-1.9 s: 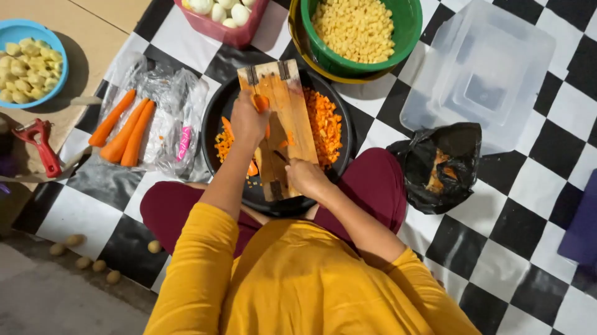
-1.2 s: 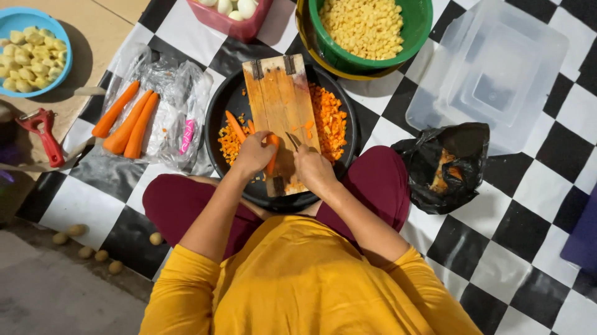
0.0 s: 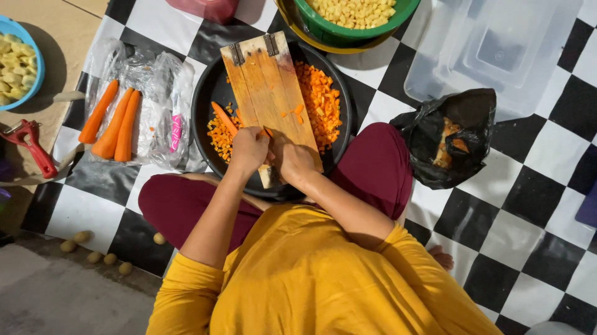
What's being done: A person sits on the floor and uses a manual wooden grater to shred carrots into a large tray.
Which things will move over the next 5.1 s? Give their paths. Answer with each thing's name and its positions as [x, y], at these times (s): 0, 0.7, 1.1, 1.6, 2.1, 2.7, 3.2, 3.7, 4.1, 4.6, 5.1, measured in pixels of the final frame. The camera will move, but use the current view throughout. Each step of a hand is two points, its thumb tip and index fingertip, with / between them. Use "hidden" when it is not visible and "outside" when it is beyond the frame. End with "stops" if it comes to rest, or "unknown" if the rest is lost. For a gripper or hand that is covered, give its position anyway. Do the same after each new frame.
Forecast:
small kitchen knife: [271, 136] [284, 135] [292, 132] [290, 134] [277, 129] [272, 134] [287, 150] [293, 140] [287, 136] [279, 129] [275, 129]
short peeled carrot piece: [269, 147] [252, 104] stops
small carrot chunk: hidden [277, 138] [277, 141] [272, 127] stops
left hand: [263, 136]/[259, 131] [245, 108]/[243, 100] [272, 140]/[279, 134] [266, 131]/[278, 124] [264, 127]/[266, 131] [265, 127]/[267, 131] [261, 125]/[262, 131] [275, 129]/[274, 124] [274, 132]/[269, 123] [271, 128]/[270, 131] [266, 126]/[266, 131]
right hand: [272, 152]/[277, 153] [283, 147]/[288, 150] [288, 153]/[294, 140] [287, 150]/[296, 154] [279, 145]/[283, 143] [281, 145]/[281, 145] [285, 157]/[296, 158] [297, 153]/[302, 157] [290, 147]/[296, 150] [287, 146]/[290, 144] [278, 132]/[287, 135]

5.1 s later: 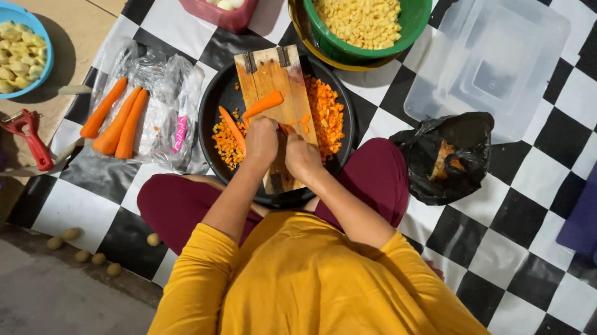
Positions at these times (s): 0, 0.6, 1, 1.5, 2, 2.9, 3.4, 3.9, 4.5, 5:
small kitchen knife: [285, 130] [276, 142] [291, 126] [276, 111] [294, 158] [277, 146] [306, 157] [283, 121] [289, 130] [289, 130]
short peeled carrot piece: [264, 104] [274, 100] [274, 124] [270, 116] [277, 122] [275, 122] [275, 116] [277, 124] stops
left hand: [274, 128]/[274, 133] [270, 113]/[263, 95] [271, 119]/[263, 121] [268, 119]/[266, 119] [270, 118]/[265, 118] [264, 118]/[266, 118] [279, 121]/[267, 117] [277, 130]/[275, 124] [279, 133]/[273, 128] [277, 132]/[269, 131]
right hand: [289, 133]/[295, 137] [284, 154]/[289, 159] [293, 142]/[296, 144] [276, 128]/[276, 132] [296, 172]/[302, 175] [283, 153]/[285, 157] [307, 168]/[313, 172] [285, 132]/[293, 136] [295, 143]/[299, 144] [291, 142]/[299, 145]

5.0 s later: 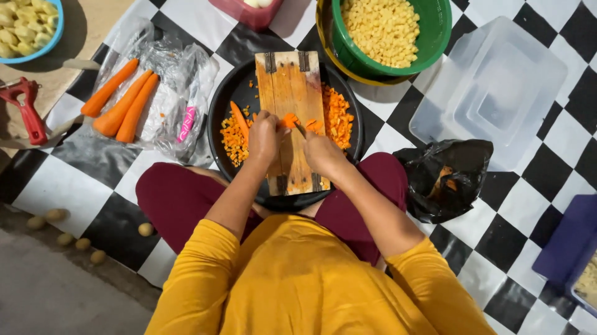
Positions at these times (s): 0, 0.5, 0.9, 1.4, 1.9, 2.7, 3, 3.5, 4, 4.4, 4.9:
small kitchen knife: [301, 130] [296, 130] [296, 136] [293, 132] [308, 143] [295, 134] [304, 146] [301, 145] [294, 143] [294, 147] [320, 162]
short peeled carrot piece: [285, 122] [284, 124] [283, 124] [283, 129] [294, 134] [290, 134] [288, 136] [288, 138] [285, 139] [285, 140] hidden
left hand: [287, 131]/[279, 129] [286, 132]/[279, 131] [284, 128]/[276, 127] [282, 135]/[278, 134] [293, 130]/[291, 135] [295, 141]/[292, 141] [291, 141]/[287, 140] [288, 145]/[283, 144] [285, 145]/[282, 147] [280, 144]/[280, 147] [309, 134]/[305, 138]
right hand: [303, 142]/[309, 146] [298, 140]/[305, 146] [300, 146]/[307, 151] [298, 144]/[304, 150] [311, 156]/[318, 159] [298, 146]/[308, 148] [307, 159]/[315, 160] [304, 158]/[312, 162] [297, 156]/[305, 158] [296, 160]/[305, 162] [322, 173]/[328, 179]

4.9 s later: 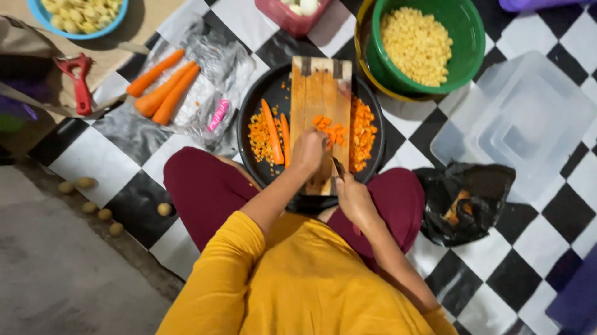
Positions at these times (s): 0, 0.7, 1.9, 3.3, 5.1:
small kitchen knife: [338, 167] [334, 152] [319, 121] [327, 188] [329, 188]
long peeled carrot piece: [285, 138] [279, 153] [321, 124] [320, 132] [317, 129]
left hand: [330, 139]/[325, 143] [273, 140]/[276, 140] [304, 126]/[301, 107] [311, 124]/[307, 117] [309, 117]/[306, 115]
right hand: [339, 179]/[342, 185] [332, 162]/[335, 167] [320, 129]/[318, 134] [329, 203]/[329, 207] [328, 198]/[330, 204]

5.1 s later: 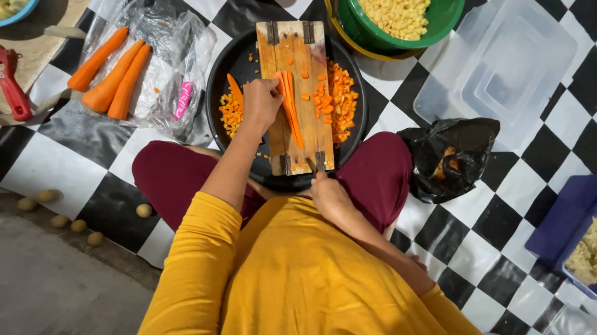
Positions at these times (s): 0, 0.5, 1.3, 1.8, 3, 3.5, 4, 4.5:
small kitchen knife: [312, 167] [280, 86] [294, 139] [309, 144] [308, 119] [299, 103] [296, 103] [296, 109]
long peeled carrot piece: [290, 108] [284, 86] [287, 104] [288, 117] [293, 100] [291, 105] [290, 105] [287, 107]
left hand: [282, 92]/[279, 91] [271, 88]/[269, 86] [272, 84]/[272, 87] [290, 92]/[273, 87] [292, 113]/[282, 108] [292, 117]/[282, 110] [289, 111]/[283, 107] [286, 118]/[278, 105]
right hand: [313, 177]/[315, 182] [282, 102]/[283, 105] [298, 150]/[298, 155] [309, 157]/[312, 163] [311, 130]/[316, 135] [301, 116]/[306, 122] [298, 119]/[303, 122] [299, 126]/[304, 129]

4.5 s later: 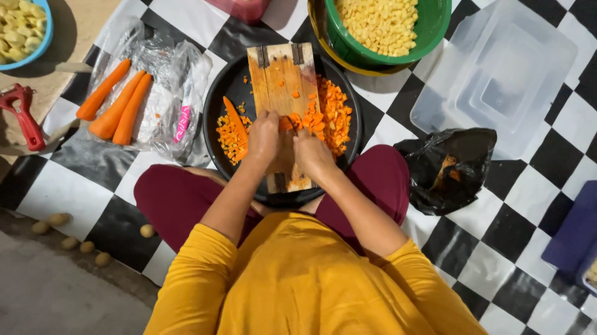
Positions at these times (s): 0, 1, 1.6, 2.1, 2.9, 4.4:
small kitchen knife: [293, 126] [296, 136] [299, 135] [289, 126] [296, 140] [283, 130]
right hand: [296, 141]/[302, 144] [297, 147]/[302, 148] [303, 150]/[310, 155] [293, 141]/[300, 141] [298, 153]/[308, 158] [292, 147]/[297, 147]

